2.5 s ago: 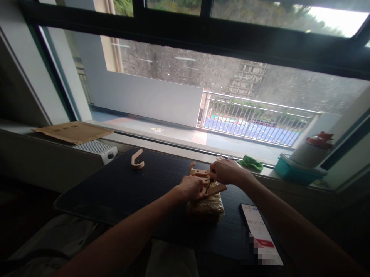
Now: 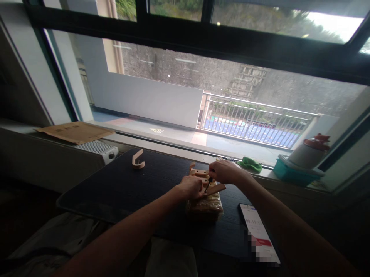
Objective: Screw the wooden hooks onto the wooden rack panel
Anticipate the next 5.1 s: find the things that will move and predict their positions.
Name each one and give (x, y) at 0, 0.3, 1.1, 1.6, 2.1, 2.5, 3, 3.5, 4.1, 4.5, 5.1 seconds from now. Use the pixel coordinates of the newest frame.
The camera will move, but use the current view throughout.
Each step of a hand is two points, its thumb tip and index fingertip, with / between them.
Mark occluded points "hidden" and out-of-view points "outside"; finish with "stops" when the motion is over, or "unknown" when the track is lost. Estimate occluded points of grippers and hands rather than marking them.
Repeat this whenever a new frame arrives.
black-handled screwdriver: (210, 180) (211, 179) (210, 181) (209, 180) (209, 180) (210, 180) (209, 180) (225, 177) (208, 180) (205, 157) (200, 164)
wooden hook: (208, 192) (208, 191) (209, 192) (208, 192) (209, 192) (209, 192) (208, 192) (207, 191) (196, 178) stops
left hand: (203, 193)/(200, 194) (203, 194)/(200, 194) (203, 194)/(200, 194) (202, 194)/(200, 195) (204, 195)/(200, 194) (203, 194)/(200, 193) (203, 194)/(200, 194) (203, 194)/(207, 177) (188, 192)/(184, 166) (186, 165)/(189, 167) (185, 177)/(187, 170)
right hand: (211, 174)/(212, 176) (214, 175)/(212, 175) (211, 175)/(210, 177) (211, 175)/(209, 176) (208, 174)/(210, 174) (209, 174)/(210, 177) (210, 174)/(209, 175) (229, 172)/(229, 175) (214, 178)/(211, 179) (207, 151)/(206, 154) (199, 156)/(199, 157)

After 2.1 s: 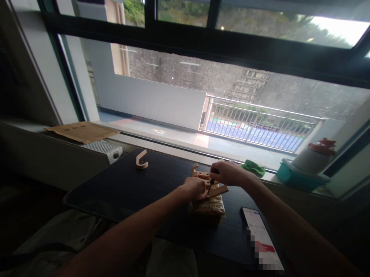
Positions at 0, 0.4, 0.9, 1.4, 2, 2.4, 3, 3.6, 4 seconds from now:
black-handled screwdriver: (212, 182) (212, 181) (211, 182) (228, 180) (210, 182) (208, 159) (203, 165) (204, 165) (206, 167)
wooden hook: (211, 194) (211, 194) (210, 194) (210, 193) (198, 179) stops
left hand: (206, 196)/(202, 196) (205, 196)/(202, 195) (205, 196)/(202, 196) (206, 195)/(210, 179) (190, 193)/(187, 167) (189, 166)/(192, 168) (188, 179)/(190, 171) (191, 180)/(192, 171) (192, 181)/(192, 174)
right hand: (211, 176)/(212, 176) (212, 176)/(212, 179) (213, 176)/(212, 177) (232, 175)/(232, 177) (217, 180)/(214, 181) (210, 153)/(209, 156) (202, 158)/(202, 159) (201, 163)/(202, 154) (204, 165)/(204, 157)

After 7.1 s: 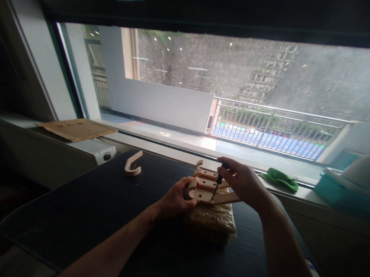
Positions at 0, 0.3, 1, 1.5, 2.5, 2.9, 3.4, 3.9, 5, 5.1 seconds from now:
right hand: (220, 170)/(217, 160) (221, 168)/(216, 163) (221, 167)/(224, 175) (218, 168)/(224, 177) (218, 171)/(219, 175) (219, 171)/(220, 173) (220, 170)/(222, 175) (221, 168)/(224, 175) stops

